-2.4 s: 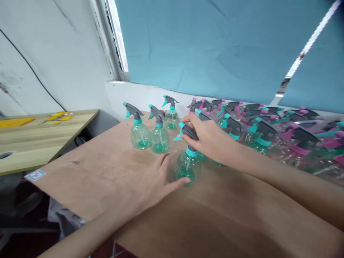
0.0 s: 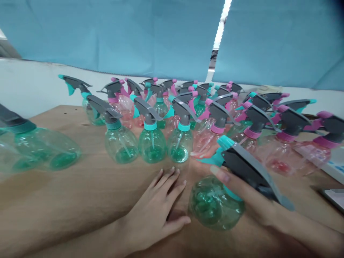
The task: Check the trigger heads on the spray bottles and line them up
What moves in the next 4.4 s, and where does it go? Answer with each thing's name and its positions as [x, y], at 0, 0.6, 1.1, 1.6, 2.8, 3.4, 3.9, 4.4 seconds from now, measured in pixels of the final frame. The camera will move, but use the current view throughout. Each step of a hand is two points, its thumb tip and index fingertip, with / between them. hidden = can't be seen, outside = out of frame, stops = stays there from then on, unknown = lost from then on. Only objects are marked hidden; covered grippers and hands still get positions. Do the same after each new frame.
left hand: [190, 222]/[187, 184] [187, 214]/[189, 184] [186, 214]/[188, 184] [185, 214]/[187, 186] [184, 213]/[187, 187] [183, 212]/[188, 186] stops
right hand: [213, 173]/[204, 174] [208, 171]/[196, 160] [209, 170]/[192, 166] [211, 173]/[199, 176] unknown

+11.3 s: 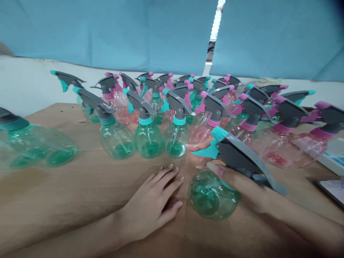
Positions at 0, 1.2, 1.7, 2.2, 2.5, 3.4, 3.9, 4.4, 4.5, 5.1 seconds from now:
green spray bottle with grey and teal trigger: [219, 183] [219, 183] [219, 183] [218, 183] [219, 183] [148, 202] [77, 193] [75, 154] [76, 151] [77, 143]
left hand: [180, 202]/[184, 180] [179, 203]/[184, 180] [180, 202]/[184, 179] [179, 202]/[184, 179] [181, 203]/[185, 174] [159, 228]/[147, 186] [79, 214]/[63, 185] [66, 165]/[55, 148] [67, 162]/[56, 146] [71, 155]/[57, 137]

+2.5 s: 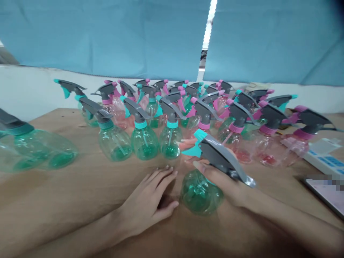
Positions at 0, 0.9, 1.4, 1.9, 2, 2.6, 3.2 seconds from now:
green spray bottle with grey and teal trigger: [205, 181] [141, 199] [77, 192] [75, 156] [76, 154] [78, 147] [79, 142]
green spray bottle with grey and teal trigger: [112, 137] [112, 137] [112, 137] [112, 137] [112, 137] [112, 143] [121, 187]
left hand: [175, 202]/[178, 174] [151, 222]/[140, 184] [79, 210]/[65, 184] [67, 167]/[58, 151] [69, 164]/[59, 149] [72, 158]/[60, 141] [119, 219]/[104, 172]
right hand: [197, 164]/[191, 172] [115, 181]/[120, 182] [3, 225]/[29, 185] [71, 117]/[81, 102] [75, 116]/[86, 99] [87, 120]/[94, 106] [56, 175]/[80, 149]

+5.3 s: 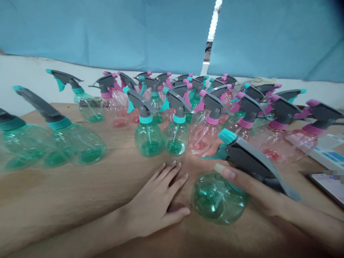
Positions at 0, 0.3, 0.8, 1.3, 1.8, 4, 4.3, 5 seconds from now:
right hand: [215, 171]/[203, 169] [217, 172]/[204, 165] [213, 169]/[203, 167] [216, 168]/[205, 165] [216, 168]/[206, 164] [220, 164]/[206, 169] [220, 166]/[204, 167] [217, 168]/[207, 174]

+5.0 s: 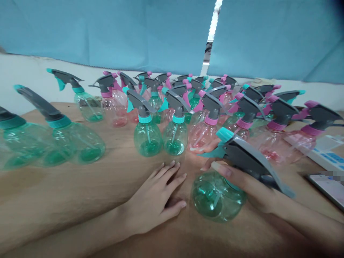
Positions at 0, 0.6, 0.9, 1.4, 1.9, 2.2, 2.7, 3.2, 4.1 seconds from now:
right hand: [214, 167]/[204, 173] [215, 167]/[204, 170] [211, 171]/[202, 171] [218, 180]/[217, 175] [221, 166]/[211, 172] [215, 169]/[202, 165] [217, 167]/[203, 163] [216, 168]/[203, 164] [214, 168]/[204, 168]

